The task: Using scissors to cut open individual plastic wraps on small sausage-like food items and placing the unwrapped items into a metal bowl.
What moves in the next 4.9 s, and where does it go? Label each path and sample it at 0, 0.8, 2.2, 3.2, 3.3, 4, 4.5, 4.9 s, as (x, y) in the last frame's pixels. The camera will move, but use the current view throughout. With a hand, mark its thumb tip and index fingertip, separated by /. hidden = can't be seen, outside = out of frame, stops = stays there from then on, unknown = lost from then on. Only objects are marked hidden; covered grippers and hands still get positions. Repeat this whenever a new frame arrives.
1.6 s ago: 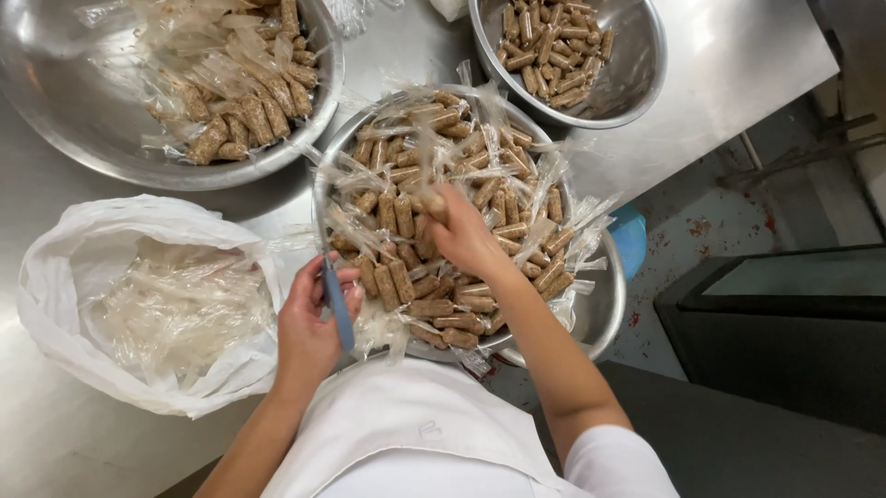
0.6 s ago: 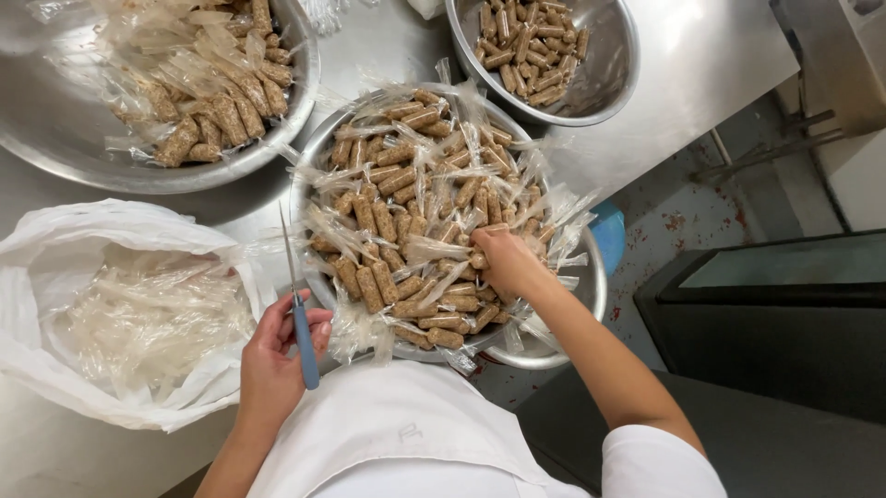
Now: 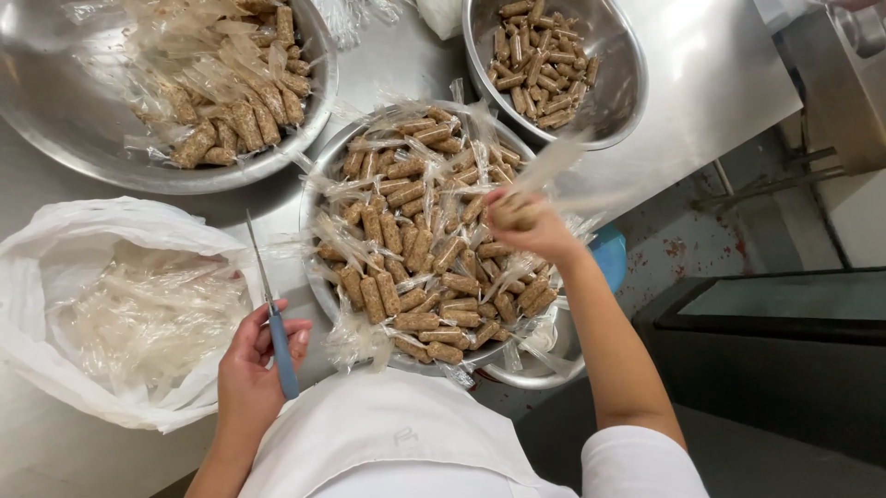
blue-handled scissors: (274, 318) (227, 393) (146, 428) (120, 449) (126, 439) (133, 420) (131, 432) (125, 434)
bunch of wrapped brown sausages: (515, 210) (305, 241) (229, 295) (156, 256) (158, 259) (198, 268) (182, 279) (205, 275)
left hand: (302, 338)/(286, 304) (234, 439)/(227, 442) (156, 468)/(157, 464) (134, 479)/(161, 494) (144, 463)/(171, 469) (152, 440)/(176, 447) (153, 445)/(170, 458) (149, 456)/(165, 460)
right hand: (490, 229)/(501, 242) (292, 277)/(288, 246) (244, 304)/(223, 287) (145, 246)/(146, 227) (149, 250)/(146, 232) (184, 261)/(186, 235) (167, 270)/(180, 257) (189, 269)/(208, 249)

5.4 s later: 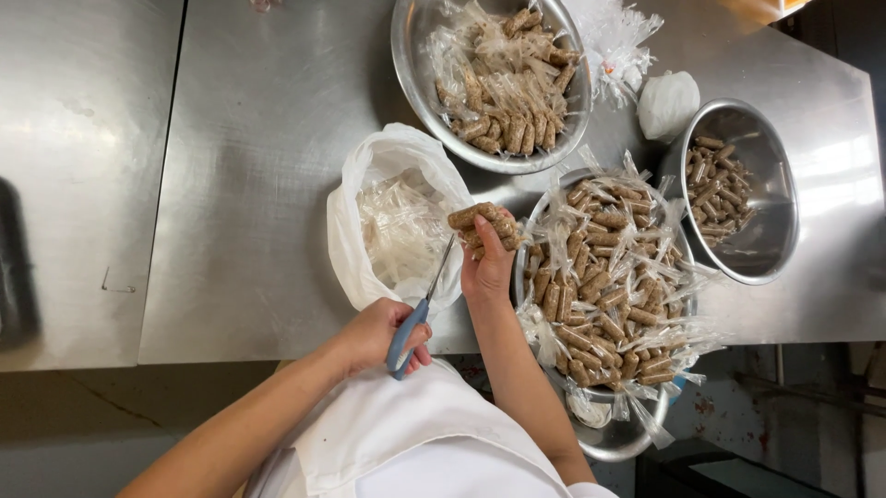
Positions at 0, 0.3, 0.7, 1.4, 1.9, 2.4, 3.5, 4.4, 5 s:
blue-handled scissors: (421, 307) (417, 301) (413, 301) (387, 299) (402, 294) (464, 290) (497, 289) (467, 285) (425, 306)
bunch of wrapped brown sausages: hidden hidden hidden hidden hidden (753, 307) (631, 311) (667, 288) (502, 238)
left hand: (434, 335)/(427, 343) (432, 327)/(425, 335) (426, 322)/(423, 332) (399, 314)/(402, 326) (412, 310)/(414, 322) (473, 307)/(471, 317) (507, 305)/(504, 312) (479, 304)/(474, 306) (430, 339)/(412, 332)
right hand: (478, 216)/(497, 214) (467, 224)/(490, 221) (464, 225)/(485, 222) (488, 227)/(494, 232) (587, 273)/(631, 290) (735, 292)/(744, 287) (622, 322)/(633, 309) (653, 294)/(657, 295) (487, 267)/(492, 233)

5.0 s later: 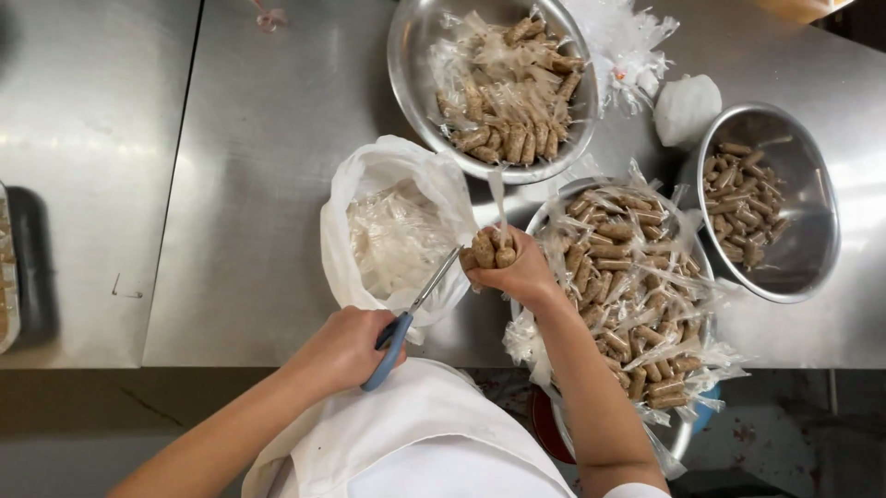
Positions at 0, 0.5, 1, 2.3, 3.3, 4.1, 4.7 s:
blue-handled scissors: (407, 318) (381, 311) (375, 314) (418, 341) (406, 329) (396, 322) (386, 318)
bunch of wrapped brown sausages: (489, 250) (458, 255) (445, 256) (499, 227) (490, 239) (480, 253) (708, 226)
left hand: (409, 353)/(394, 344) (380, 346)/(367, 341) (373, 349)/(369, 347) (421, 370)/(420, 384) (415, 358)/(414, 372) (404, 346)/(403, 359) (390, 337)/(392, 353)
right hand: (472, 280)/(479, 245) (460, 274)/(458, 246) (452, 272)/(448, 248) (494, 217)/(501, 208) (488, 230)/(489, 220) (474, 243)/(482, 242) (771, 237)/(753, 202)

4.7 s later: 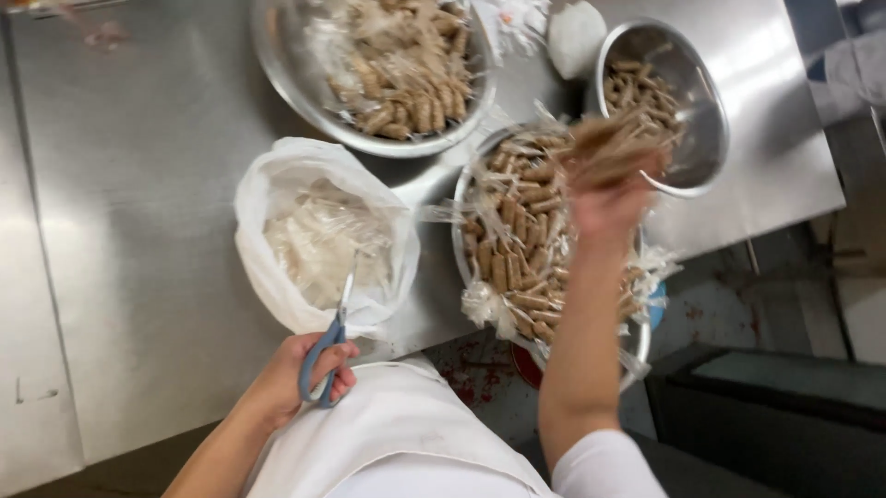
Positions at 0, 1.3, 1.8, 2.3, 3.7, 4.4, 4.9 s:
blue-handled scissors: (338, 326) (437, 290) (447, 286) (450, 284) (463, 299) (580, 267) (426, 312)
bunch of wrapped brown sausages: hidden (558, 198) (645, 168) (618, 198) (576, 250) (617, 262) (490, 243)
left hand: (347, 344)/(356, 359) (453, 304)/(454, 312) (462, 301)/(463, 308) (466, 300)/(466, 306) (469, 336)/(458, 289) (583, 302)/(574, 282) (434, 343)/(418, 340)
right hand: (663, 145)/(641, 116) (556, 203)/(555, 196) (629, 181)/(638, 159) (611, 208)/(608, 206) (582, 233)/(573, 227) (590, 280)/(603, 242) (483, 270)/(477, 237)

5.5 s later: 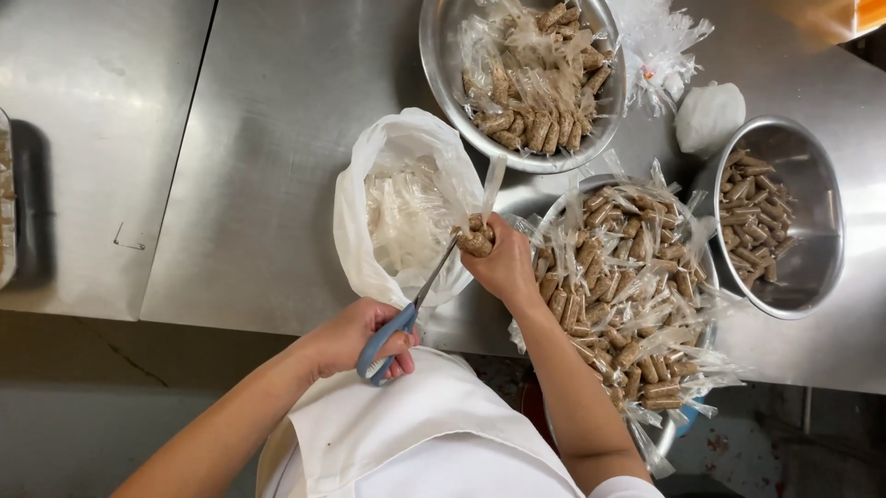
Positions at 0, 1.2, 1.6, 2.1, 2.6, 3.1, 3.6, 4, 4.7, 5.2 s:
blue-handled scissors: (410, 311) (390, 302) (387, 285) (454, 311) (439, 296) (438, 300) (431, 298) (403, 302) (381, 289) (405, 305)
bunch of wrapped brown sausages: (475, 237) (461, 251) (486, 233) (520, 207) (515, 216) (513, 220) (509, 232) (473, 237) (506, 245) hidden
left hand: (414, 345)/(412, 350) (385, 336)/(382, 336) (385, 315)/(390, 319) (465, 339)/(462, 351) (448, 317)/(448, 329) (449, 326)/(450, 335) (441, 324)/(441, 331) (399, 334)/(393, 333) (386, 312)/(383, 323) (405, 329)/(405, 332)
right hand: (464, 254)/(471, 233) (472, 254)/(468, 246) (471, 251)/(481, 231) (520, 197)/(515, 183) (510, 206)/(512, 194) (509, 209)/(512, 201) (501, 218)/(510, 208) (459, 248)/(464, 214) (514, 245)/(518, 221) (708, 345)/(680, 320)

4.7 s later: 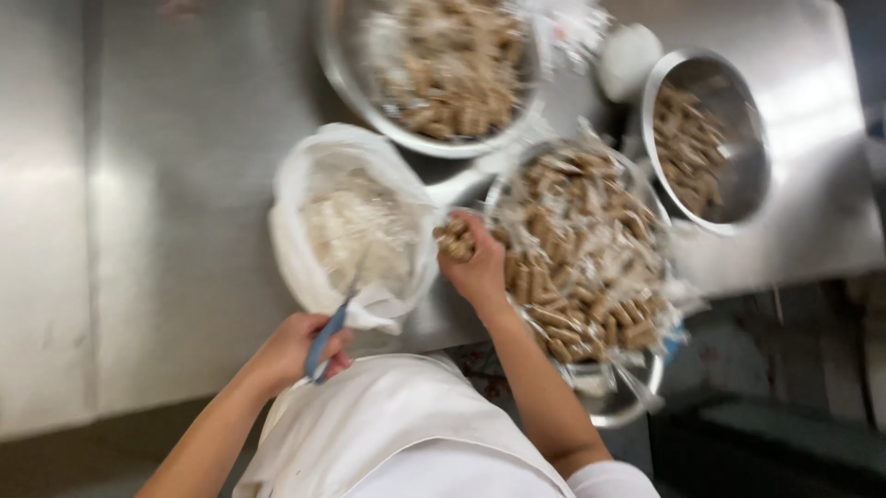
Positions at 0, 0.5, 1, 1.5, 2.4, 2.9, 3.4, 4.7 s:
blue-handled scissors: (341, 314) (370, 322) (446, 312) (451, 316) (461, 311) (463, 313) (464, 305) (356, 313)
bunch of wrapped brown sausages: hidden hidden hidden hidden (625, 208) (630, 227) (601, 232) (418, 237)
left hand: (350, 336)/(350, 347) (376, 346)/(377, 348) (452, 335)/(449, 337) (461, 342)/(459, 342) (472, 336)/(466, 336) (476, 335)/(469, 337) (475, 329)/(468, 323) (358, 349)/(355, 350)
right hand: (463, 238)/(461, 214) (666, 288)/(637, 270) (621, 289)/(609, 280) (628, 274)/(604, 263) (635, 229)/(614, 207) (639, 249)/(633, 219) (590, 244)/(607, 235) (424, 255)/(417, 228)

